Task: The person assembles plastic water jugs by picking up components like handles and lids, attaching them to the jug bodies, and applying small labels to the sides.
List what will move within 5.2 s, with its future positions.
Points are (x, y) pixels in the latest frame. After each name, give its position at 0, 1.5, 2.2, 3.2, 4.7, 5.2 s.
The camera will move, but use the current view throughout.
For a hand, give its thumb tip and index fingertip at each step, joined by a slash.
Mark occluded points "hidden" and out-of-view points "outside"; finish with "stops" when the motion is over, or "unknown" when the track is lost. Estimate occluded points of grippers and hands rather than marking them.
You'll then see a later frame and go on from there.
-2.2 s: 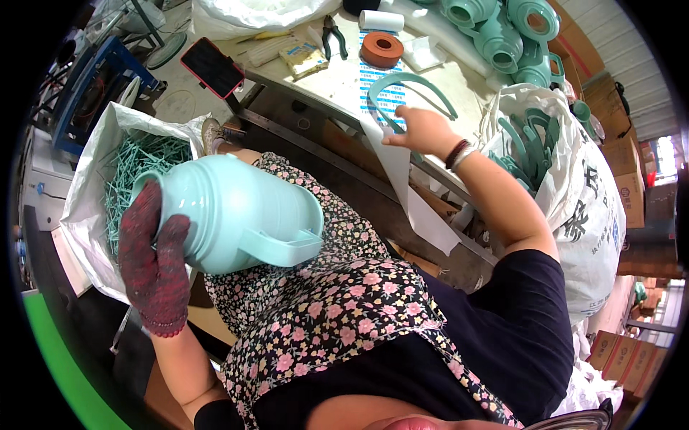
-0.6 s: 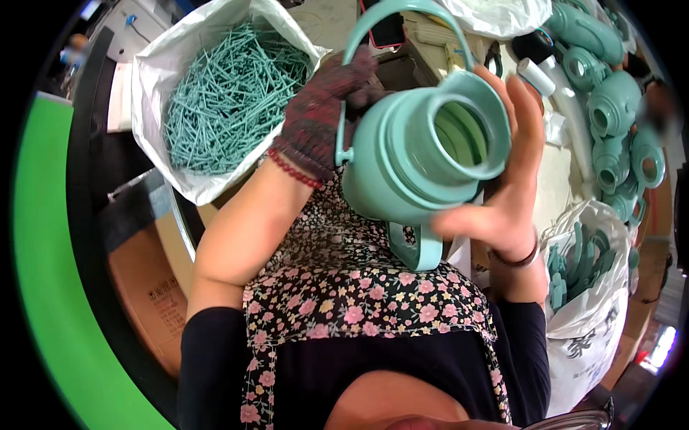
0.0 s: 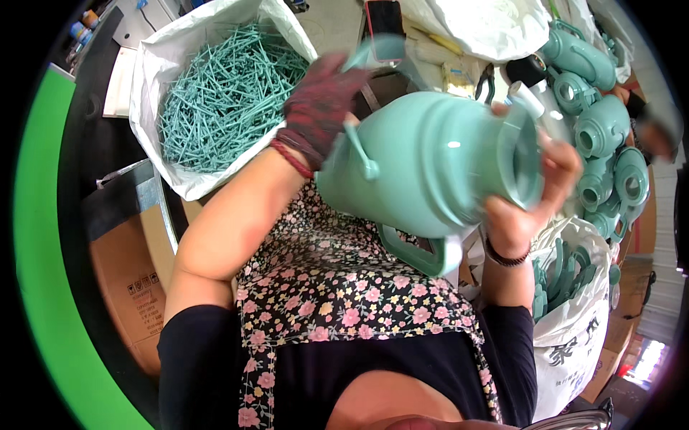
mint green plastic jug body: (425, 167) (637, 142) (642, 155) hidden hidden hidden
left hand: (376, 102)/(374, 82) (229, 145)/(234, 129) (201, 172)/(206, 157) (227, 233)/(233, 235) (184, 190)/(180, 184) (157, 171)/(165, 170)
right hand: (486, 201)/(548, 135) (643, 156)/(628, 148) (637, 171)/(625, 179) (404, 154)/(402, 139) (370, 183)/(375, 163) (371, 185)/(378, 164)

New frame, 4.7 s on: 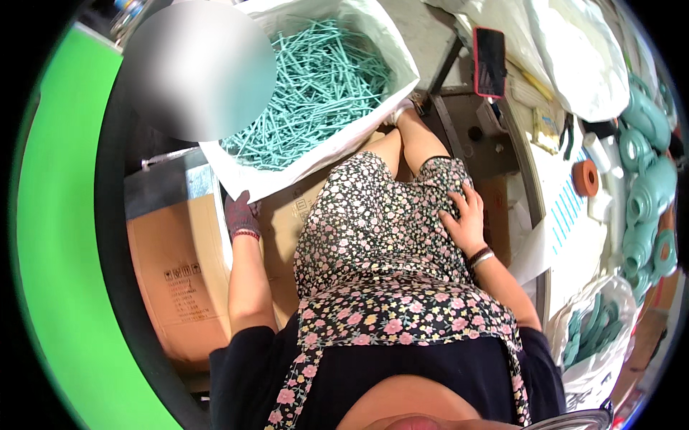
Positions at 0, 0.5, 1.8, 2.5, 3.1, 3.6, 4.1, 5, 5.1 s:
mint green plastic jug body: hidden hidden hidden hidden (172, 291) (172, 291) (172, 291) (164, 307) (170, 314)
left hand: (246, 192)/(240, 184) (215, 167)/(223, 166) (314, 167)/(307, 166) (375, 232)/(374, 219) (344, 220)/(344, 206) (229, 265)/(213, 264) (208, 279)/(207, 281) (216, 301)/(206, 299) (203, 304)/(194, 304)
right hand: (443, 214)/(452, 195) (446, 218)/(456, 198) (442, 210)/(450, 193) (446, 208)/(459, 189) (456, 207)/(467, 192) (460, 207)/(475, 187) (468, 207)/(480, 188) (496, 219)/(503, 205) (497, 224)/(503, 213)

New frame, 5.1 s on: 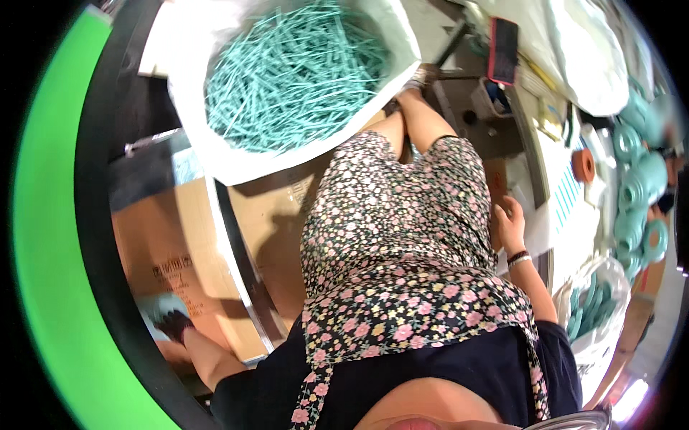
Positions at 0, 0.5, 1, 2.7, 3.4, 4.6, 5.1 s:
mint green plastic jug body: (162, 315) (219, 227) (372, 153) (316, 137) (273, 5) outside (287, 105)
left hand: (195, 291)/(186, 291) (165, 283)/(168, 266) (270, 212)/(247, 170) (261, 153)/(257, 144) (291, 93)/(319, 55) (223, 108)/(210, 61) (261, 176)/(242, 144)
right hand: (497, 208)/(504, 198) (454, 184)/(451, 176) (482, 187)/(504, 128) (513, 225)/(517, 209) (555, 236)/(558, 234) (567, 51)/(571, 48) (578, 65)/(574, 64)

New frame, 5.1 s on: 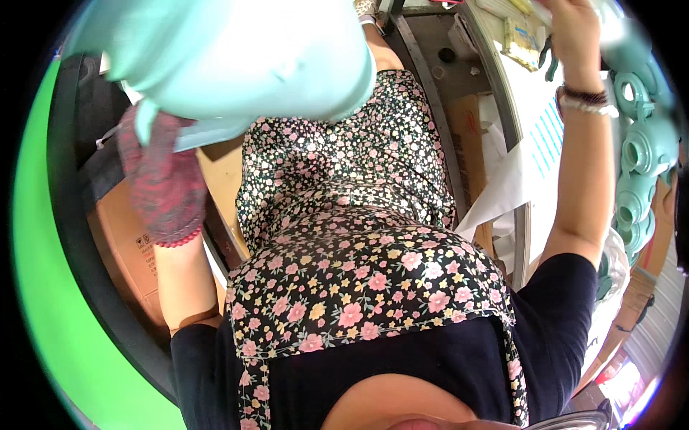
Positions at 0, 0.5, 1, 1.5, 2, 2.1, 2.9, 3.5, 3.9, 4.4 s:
mint green plastic jug body: (231, 56) (333, 117) (419, 107) (414, 148) (398, 139) (414, 142) (412, 125) (373, 112) (446, 148) (453, 156)
curved mint green carry handle: hidden hidden hidden hidden hidden hidden (577, 250) (558, 187) (638, 170) outside
white plastic sealing ring: hidden (377, 25) (438, 86) (423, 114) hidden hidden hidden hidden hidden hidden
left hand: (160, 118)/(151, 95) (332, 188)/(309, 40) (387, 162)/(417, 89) (399, 190)/(420, 139) (393, 207)/(431, 169) (379, 217)/(422, 180) (328, 71)/(341, 34) (281, 56)/(278, 5) (389, 120)/(415, 75) (407, 155)/(439, 133)
right hand: outside (386, 46)/(395, 39) (472, 125)/(478, 99) (456, 180)/(451, 169) (443, 216)/(455, 212) (428, 224)/(445, 219) (572, 267)/(571, 267) (560, 232)/(565, 224) (633, 158)/(640, 163) (519, 37)/(512, 56)

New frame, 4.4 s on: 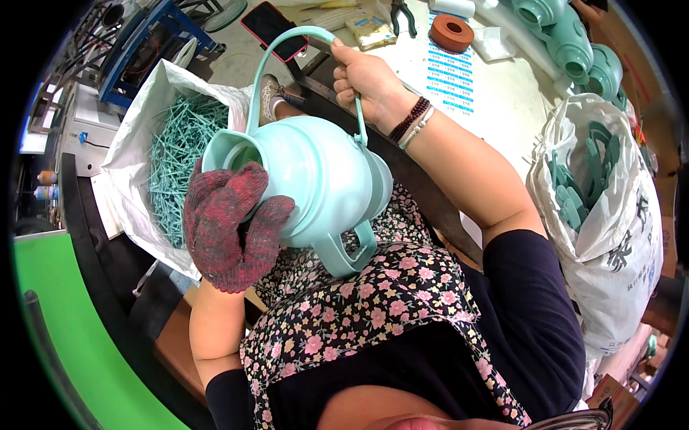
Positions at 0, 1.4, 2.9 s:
mint green plastic jug body: (301, 183) (343, 158) (609, 92)
curved mint green carry handle: (296, 32) (255, 12) hidden
left hand: (280, 204)/(264, 183) (290, 113)/(264, 81) (238, 196)/(252, 191)
right hand: (336, 42)/(343, 60) (374, 172)/(389, 46) (589, 105)/(599, 109)

